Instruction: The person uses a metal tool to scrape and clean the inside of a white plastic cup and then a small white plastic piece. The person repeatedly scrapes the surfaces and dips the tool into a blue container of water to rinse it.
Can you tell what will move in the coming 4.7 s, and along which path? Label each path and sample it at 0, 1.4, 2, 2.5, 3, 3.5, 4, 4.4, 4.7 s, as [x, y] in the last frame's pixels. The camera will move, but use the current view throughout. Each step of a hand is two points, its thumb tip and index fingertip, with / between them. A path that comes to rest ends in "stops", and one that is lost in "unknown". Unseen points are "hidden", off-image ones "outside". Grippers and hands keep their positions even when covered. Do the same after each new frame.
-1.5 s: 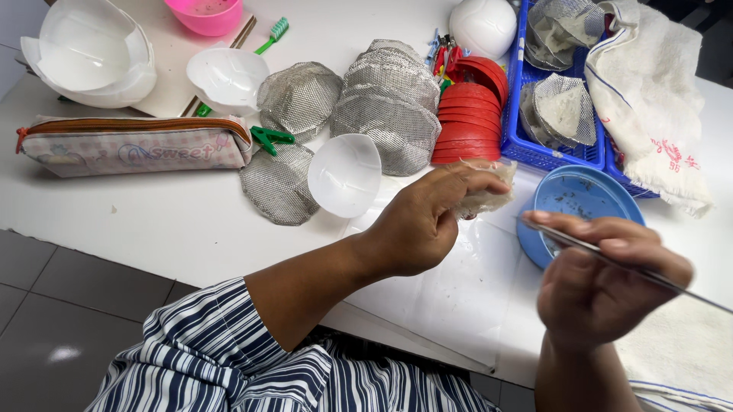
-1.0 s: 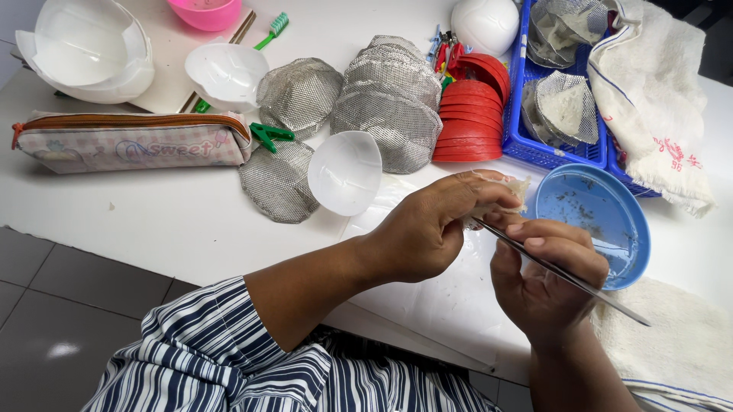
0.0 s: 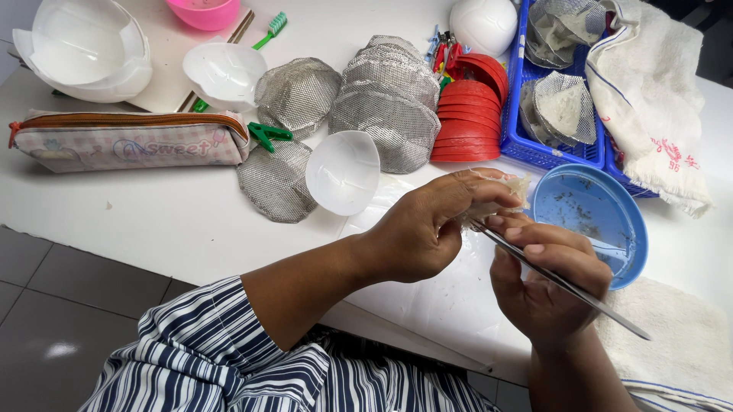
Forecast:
metal tweezers: [562, 282] [547, 274] [554, 278] [546, 270] [556, 273] [693, 238] [578, 273] [556, 270] [558, 273]
translucent off-white cup-shaped piece: [497, 199] [492, 199] [491, 199] [491, 199] [493, 198] [480, 196] stops
left hand: [446, 222]/[513, 201] [441, 227]/[509, 199] [443, 228]/[506, 195] [446, 228]/[510, 197] [443, 230]/[508, 196] [448, 224]/[499, 186] stops
right hand: [505, 252]/[541, 255] [496, 247]/[529, 251] [502, 248]/[538, 257] [497, 241]/[525, 247] [503, 244]/[543, 252] [659, 213]/[697, 228] [514, 244]/[563, 253] [501, 245]/[537, 247] [504, 242]/[538, 249]

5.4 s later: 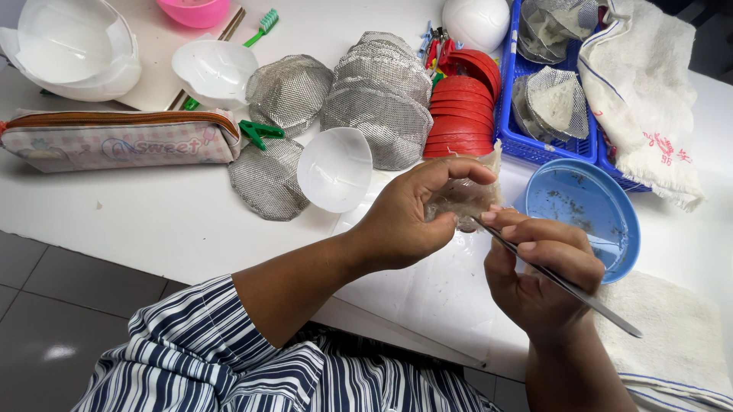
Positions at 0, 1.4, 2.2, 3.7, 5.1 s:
metal tweezers: [557, 278] [599, 197] [560, 263] [549, 268] [527, 277]
translucent off-white cup-shaped piece: [466, 195] [463, 187] [467, 189] [477, 190] [481, 194]
left hand: [444, 219]/[490, 180] [449, 210]/[480, 173] [449, 207]/[488, 180] [466, 201]/[494, 183] [437, 224]/[503, 182]
right hand: [502, 240]/[536, 252] [585, 208]/[591, 196] [500, 237]/[539, 244] [496, 238]/[528, 246] [482, 246]/[503, 256]

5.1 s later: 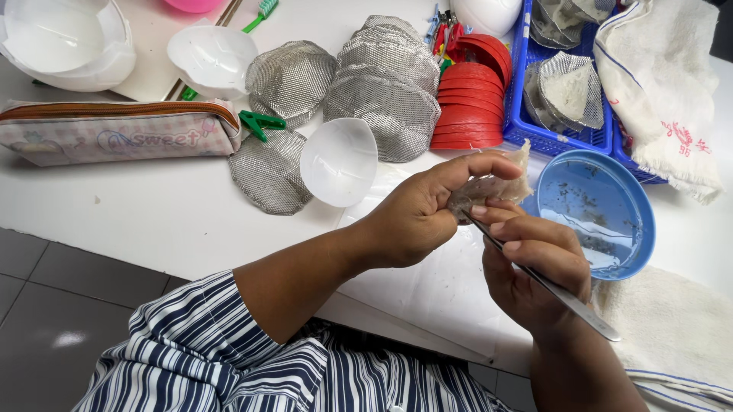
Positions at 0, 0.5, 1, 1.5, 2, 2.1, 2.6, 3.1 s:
metal tweezers: [541, 277] [554, 281] [598, 288] [682, 205] [567, 255] [568, 259] [604, 267] [611, 270]
left hand: [446, 220]/[516, 177] [445, 224]/[513, 173] [462, 220]/[510, 170] [448, 200]/[503, 163] [453, 212]/[514, 167] stops
right hand: [493, 243]/[516, 255] [502, 247]/[535, 258] [526, 244]/[575, 258] [686, 207]/[703, 194] [510, 229]/[552, 234] [512, 226]/[551, 237] [541, 226]/[590, 242] [542, 226]/[595, 242]

